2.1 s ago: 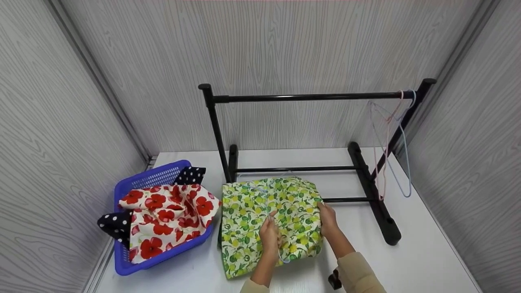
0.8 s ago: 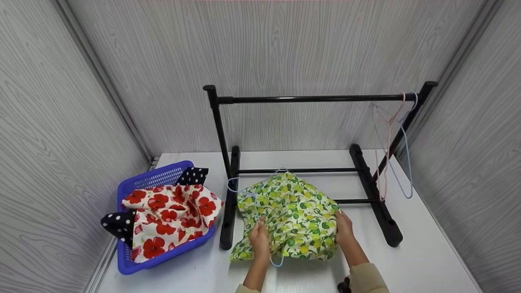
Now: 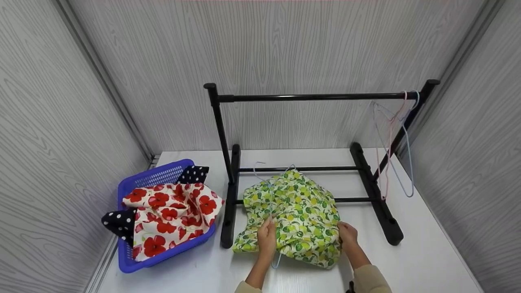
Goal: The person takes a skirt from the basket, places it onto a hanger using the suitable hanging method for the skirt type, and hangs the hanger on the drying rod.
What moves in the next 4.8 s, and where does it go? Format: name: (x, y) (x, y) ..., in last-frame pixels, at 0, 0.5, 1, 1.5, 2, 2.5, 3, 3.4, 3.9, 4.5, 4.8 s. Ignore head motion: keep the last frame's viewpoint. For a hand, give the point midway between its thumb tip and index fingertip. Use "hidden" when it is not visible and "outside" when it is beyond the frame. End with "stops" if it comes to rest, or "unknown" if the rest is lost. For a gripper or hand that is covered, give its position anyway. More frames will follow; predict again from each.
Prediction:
green lemon-print skirt: (291, 218) (289, 219) (287, 218) (290, 215) (289, 223) (295, 226) (291, 229) (289, 230) (292, 221) (295, 230) (298, 226)
light blue wire hanger: (271, 203) (283, 201) (297, 200) (304, 199) (303, 182) (301, 181) (295, 182) (292, 182) (298, 182) stops
left hand: (270, 213) (284, 215) (298, 213) (306, 210) (278, 197) (242, 170) (234, 167) (225, 166) (228, 164) (230, 166) (233, 168)
right hand: (335, 218) (333, 227) (294, 233) (305, 230) (329, 215) (344, 212) (344, 210) (341, 212) (347, 208) (350, 209) (354, 204)

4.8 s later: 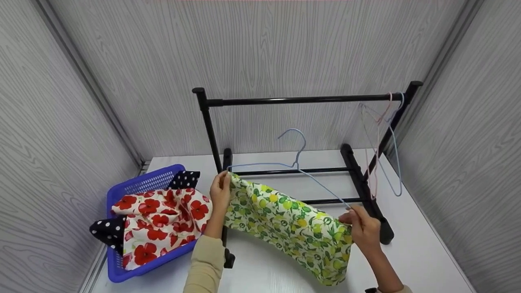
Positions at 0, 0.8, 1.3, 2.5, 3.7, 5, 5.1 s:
green lemon-print skirt: (290, 228) (317, 198) (329, 182) (348, 175) stops
light blue wire hanger: (293, 182) (332, 148) (349, 139) (370, 137) stops
left hand: (224, 172) (232, 208) (227, 224) (223, 229) (223, 229) (203, 215) (195, 214)
right hand: (344, 204) (360, 190) (364, 178) (375, 171) (378, 214) (379, 227) (378, 227)

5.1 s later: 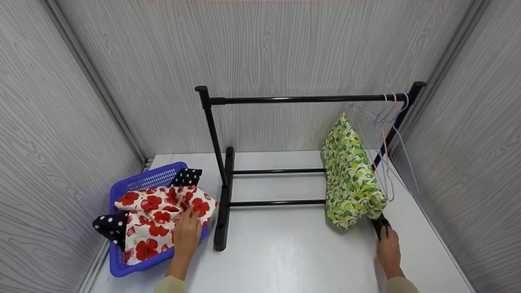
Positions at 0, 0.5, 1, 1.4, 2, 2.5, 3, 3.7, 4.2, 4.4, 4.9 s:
white skirt with red flowers: (162, 220) (162, 220) (165, 216) (167, 212) (168, 212) (168, 211) (168, 210) (168, 204) (171, 200) (179, 200) (216, 203)
left hand: (196, 212) (153, 221) (152, 221) (169, 220) (161, 225) (167, 229) (164, 223) (160, 211) (161, 197) (168, 187) (200, 176)

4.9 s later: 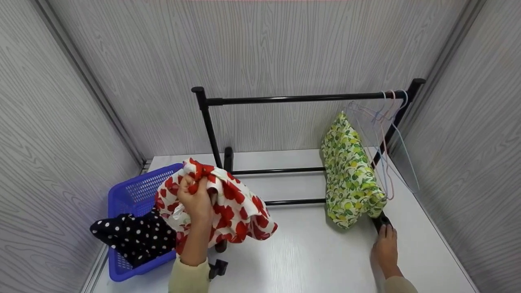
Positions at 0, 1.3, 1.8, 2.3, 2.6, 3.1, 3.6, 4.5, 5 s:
white skirt with red flowers: (215, 205) (268, 202) (267, 202) (265, 206) (260, 209) (262, 208) (257, 201) (267, 200) (258, 203)
left hand: (198, 178) (248, 170) (241, 171) (226, 171) (217, 172) (225, 180) (275, 197) (244, 171) (216, 169)

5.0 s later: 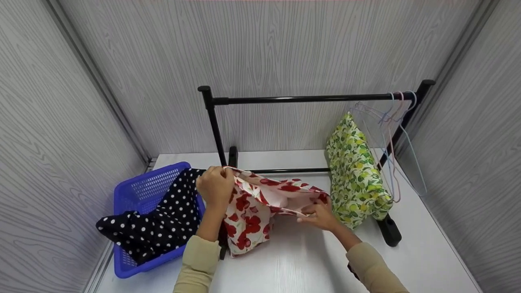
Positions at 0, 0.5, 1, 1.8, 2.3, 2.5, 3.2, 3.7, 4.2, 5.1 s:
white skirt with red flowers: (262, 203) (268, 220) (268, 222) (267, 222) (272, 224) (273, 224) (278, 228) (279, 229) (279, 229) (288, 226)
left hand: (221, 169) (219, 185) (216, 193) (198, 183) (209, 183) (211, 184) (247, 189) (272, 189) (265, 197) (244, 203)
right hand: (296, 211) (321, 191) (320, 190) (325, 201) (333, 203) (333, 203) (300, 204) (272, 196) (271, 196) (296, 173)

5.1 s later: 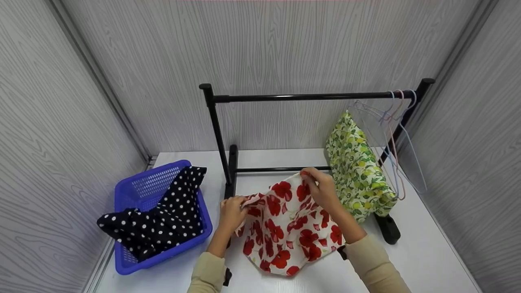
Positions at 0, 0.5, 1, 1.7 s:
white skirt with red flowers: (288, 223) (276, 205) (273, 192) hidden
left hand: (244, 200) (243, 189) (253, 170) unknown
right hand: (297, 171) (286, 154) (280, 138) unknown

